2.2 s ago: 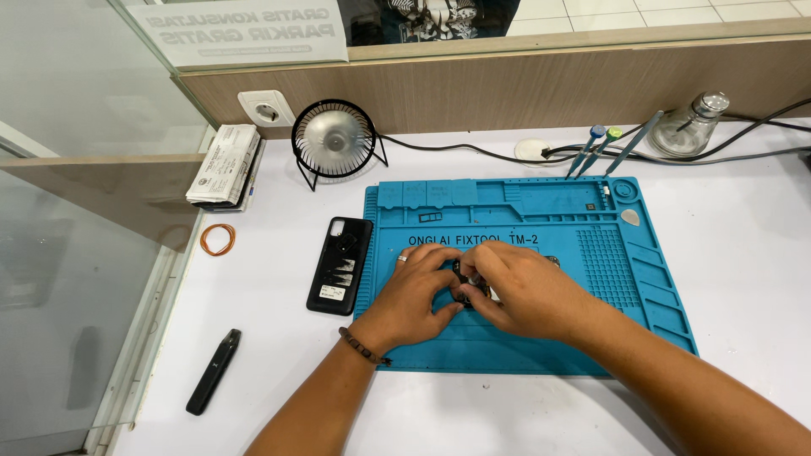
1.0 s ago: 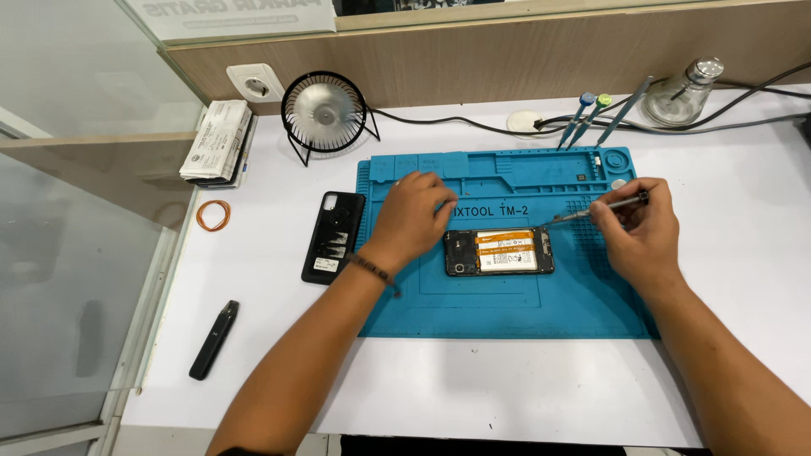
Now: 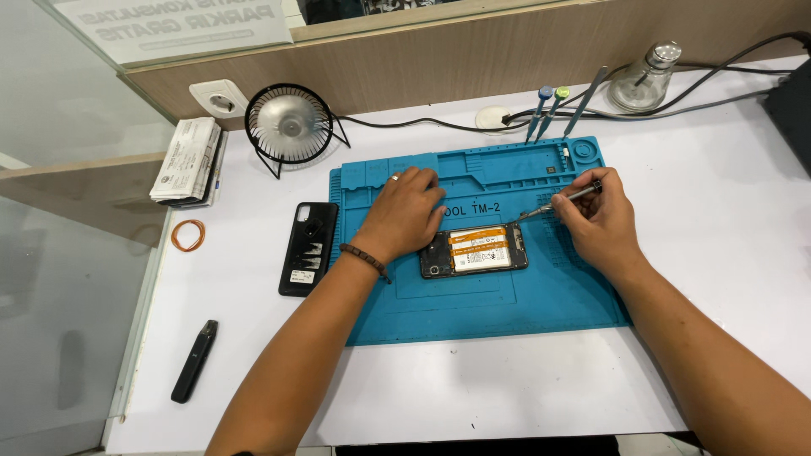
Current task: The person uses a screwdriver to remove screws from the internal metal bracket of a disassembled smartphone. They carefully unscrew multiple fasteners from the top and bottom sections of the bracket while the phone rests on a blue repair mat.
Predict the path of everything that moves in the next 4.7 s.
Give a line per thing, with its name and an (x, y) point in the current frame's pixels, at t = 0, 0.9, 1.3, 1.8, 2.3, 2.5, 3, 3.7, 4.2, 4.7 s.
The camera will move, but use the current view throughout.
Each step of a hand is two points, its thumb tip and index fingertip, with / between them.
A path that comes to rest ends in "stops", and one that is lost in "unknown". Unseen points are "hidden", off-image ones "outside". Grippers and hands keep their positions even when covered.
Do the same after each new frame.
gray precision screwdriver: (560, 201) (546, 209) (529, 211) (506, 213) (508, 212) (503, 214) (505, 215) (492, 218) (501, 217) (493, 217)
opened smartphone with exposed battery: (473, 251) (470, 255) (456, 263) stops
left hand: (441, 208)/(441, 196) (455, 278)/(465, 238) (441, 286)/(449, 245) (446, 285)/(453, 245) (447, 284)/(454, 244) (447, 285)/(455, 243) (451, 286)/(449, 252) (452, 285)/(454, 247) stops
right hand: (559, 200)/(580, 186) (545, 206)/(562, 192) (527, 209)/(538, 196) (502, 211)/(507, 197) (505, 209)/(510, 197) (501, 211)/(502, 200) (496, 210)/(504, 198) (490, 221)/(491, 207) (488, 214)/(495, 200) (491, 222)/(488, 209)

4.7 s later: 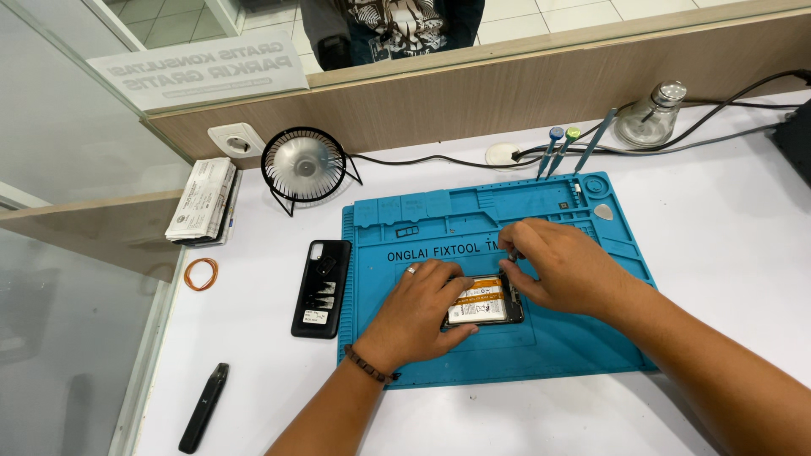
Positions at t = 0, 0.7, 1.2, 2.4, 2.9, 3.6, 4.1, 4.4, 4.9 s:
left hand: (469, 328)/(471, 285) (469, 327)/(472, 285) (469, 323)/(472, 281) (470, 326)/(470, 290) (465, 340)/(453, 304) (487, 343)/(483, 291) (492, 340)/(485, 290) (494, 339)/(487, 296) (495, 339)/(493, 292)
right hand: (508, 260)/(506, 248) (508, 254)/(508, 238) (510, 247)/(510, 232) (503, 271)/(509, 255) (492, 274)/(503, 257) (495, 275)/(505, 263) (493, 271)/(508, 258) (507, 277)/(506, 264) (511, 276)/(505, 266)

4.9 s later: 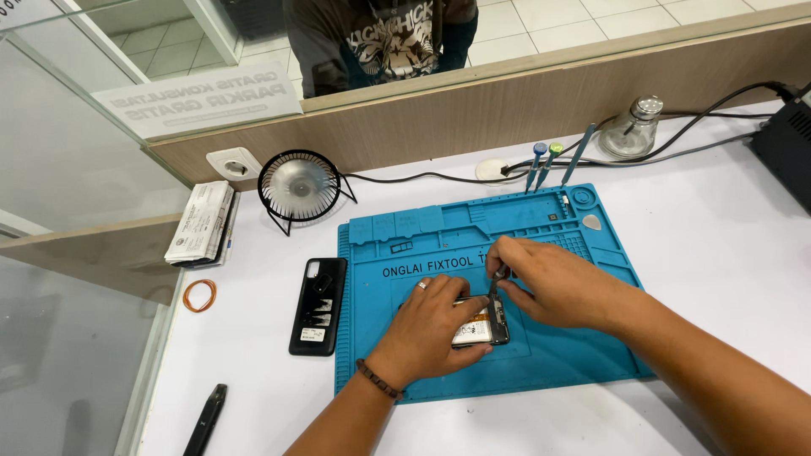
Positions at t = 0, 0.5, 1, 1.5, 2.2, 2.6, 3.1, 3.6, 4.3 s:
gray precision screwdriver: (497, 276) (497, 275) (497, 276) (494, 275) (496, 277) (501, 258) (514, 245) (507, 265) (505, 270)
left hand: (489, 350)/(486, 303) (489, 349)/(484, 305) (484, 346)/(479, 301) (483, 344)/(477, 299) (479, 318)/(478, 290) (474, 279)/(471, 283) (444, 243)/(443, 244) (457, 276)/(450, 272) (476, 348)/(476, 301)
right hand: (503, 288)/(497, 277) (499, 287)/(498, 278) (495, 279)/(501, 273) (490, 285)/(493, 266) (502, 280)/(499, 264) (509, 263)/(510, 246) (516, 250)/(517, 236) (509, 271)/(506, 253) (504, 271)/(503, 257)

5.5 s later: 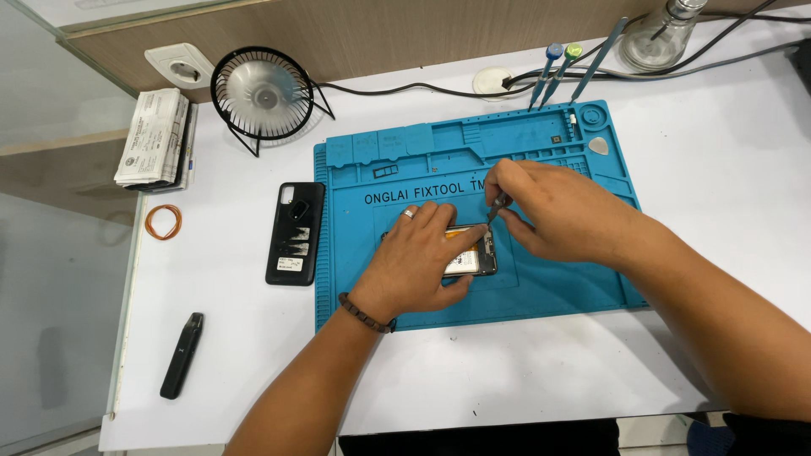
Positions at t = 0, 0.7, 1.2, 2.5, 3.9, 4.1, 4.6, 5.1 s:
gray precision screwdriver: (497, 205) (500, 202) (501, 202) (500, 198) (511, 183) (519, 168) (526, 153) (516, 164)
left hand: (468, 279)/(480, 232) (466, 279)/(480, 234) (465, 278)/(479, 232) (465, 280)/(478, 233) (480, 217)/(479, 217) (465, 201)/(467, 197) (446, 170)/(448, 169) (428, 172)/(432, 172)
right hand: (501, 212)/(501, 196) (503, 214)/(505, 195) (507, 210)/(502, 187) (489, 214)/(500, 179) (515, 194)/(514, 169) (523, 179)/(525, 154) (526, 163)/(538, 142) (516, 174)/(520, 154)

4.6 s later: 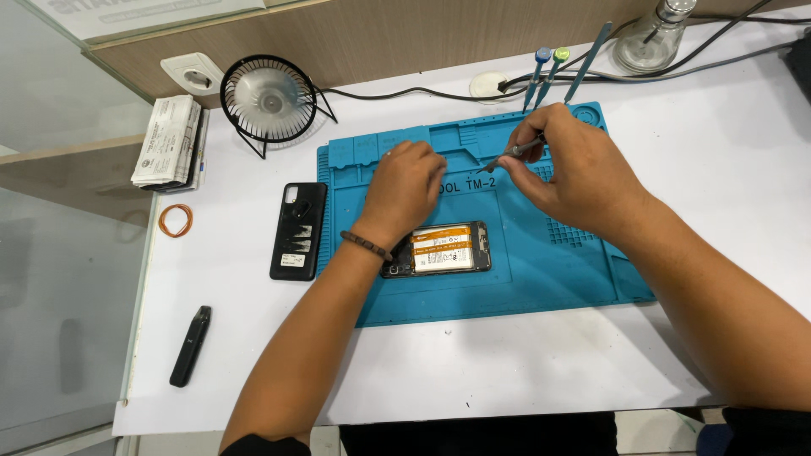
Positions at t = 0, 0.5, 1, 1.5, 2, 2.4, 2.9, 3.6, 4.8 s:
gray precision screwdriver: (513, 152) (504, 163) (498, 174) (493, 194) (490, 199) (490, 198) (486, 208) stops
left hand: (440, 170)/(443, 169) (425, 172)/(429, 172) (438, 186)/(437, 179) (450, 273)/(454, 223) (447, 271)/(451, 220) (447, 271)/(451, 221) (448, 271)/(449, 222) (452, 269)/(454, 228) (456, 272)/(470, 240)
right hand: (513, 161)/(524, 141) (505, 172)/(508, 152) (500, 182)/(501, 161) (495, 203)/(491, 181) (491, 209)/(485, 186) (490, 209)/(486, 188) (487, 214)/(488, 202) (481, 219)/(489, 206) (497, 214)/(488, 197)

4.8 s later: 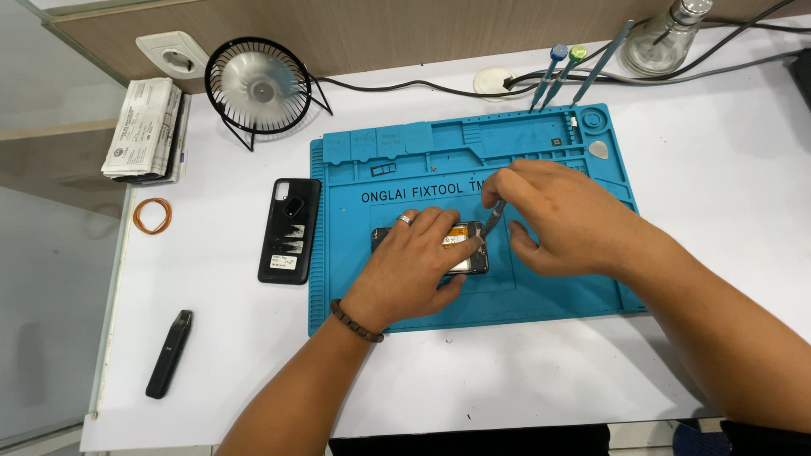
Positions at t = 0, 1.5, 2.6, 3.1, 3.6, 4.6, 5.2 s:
gray precision screwdriver: (494, 217) (493, 222) (496, 216) (499, 209) (502, 207) (515, 189) (511, 194)
left hand: (459, 279)/(475, 245) (460, 278)/(477, 244) (462, 278)/(474, 244) (462, 277)/(469, 237) (471, 260)/(471, 224) (424, 169)/(432, 168) (424, 173)/(434, 165)
right hand: (507, 220)/(499, 202) (504, 228)/(503, 212) (487, 224)/(496, 201) (491, 215)/(495, 198) (503, 216)/(504, 198) (515, 194)/(518, 177) (510, 200)/(514, 181)

